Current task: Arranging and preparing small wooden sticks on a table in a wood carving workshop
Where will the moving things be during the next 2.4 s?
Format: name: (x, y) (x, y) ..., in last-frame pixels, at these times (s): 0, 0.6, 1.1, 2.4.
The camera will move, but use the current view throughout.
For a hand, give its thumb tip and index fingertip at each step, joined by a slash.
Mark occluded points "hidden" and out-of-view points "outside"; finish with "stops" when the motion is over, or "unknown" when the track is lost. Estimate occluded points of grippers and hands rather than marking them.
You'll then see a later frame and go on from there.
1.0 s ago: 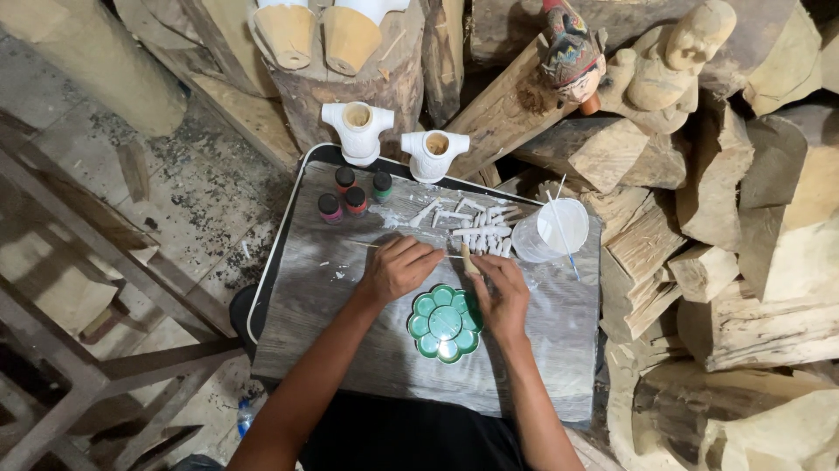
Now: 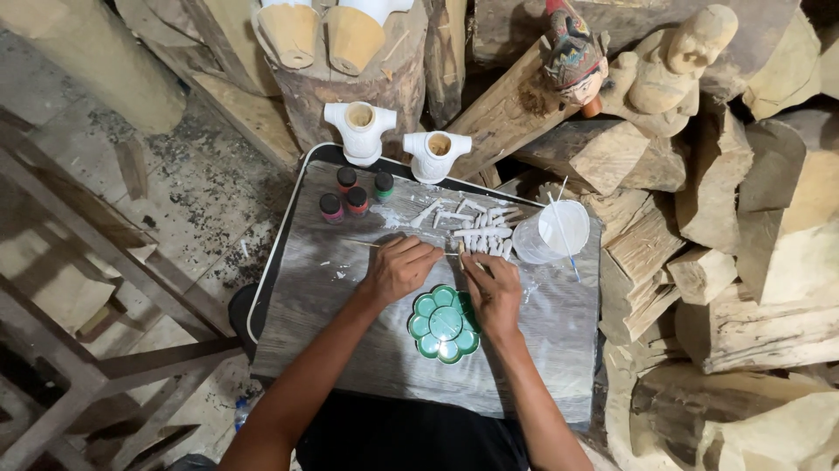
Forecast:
small unpainted wooden puppet arm: (465, 259) (483, 254) (481, 243) (488, 234)
thin blue-handled paintbrush: (565, 238) (565, 238) (561, 237) (580, 227)
right hand: (466, 269)/(462, 258) (530, 266)/(547, 261) (562, 263)/(582, 252) (579, 228)/(585, 226)

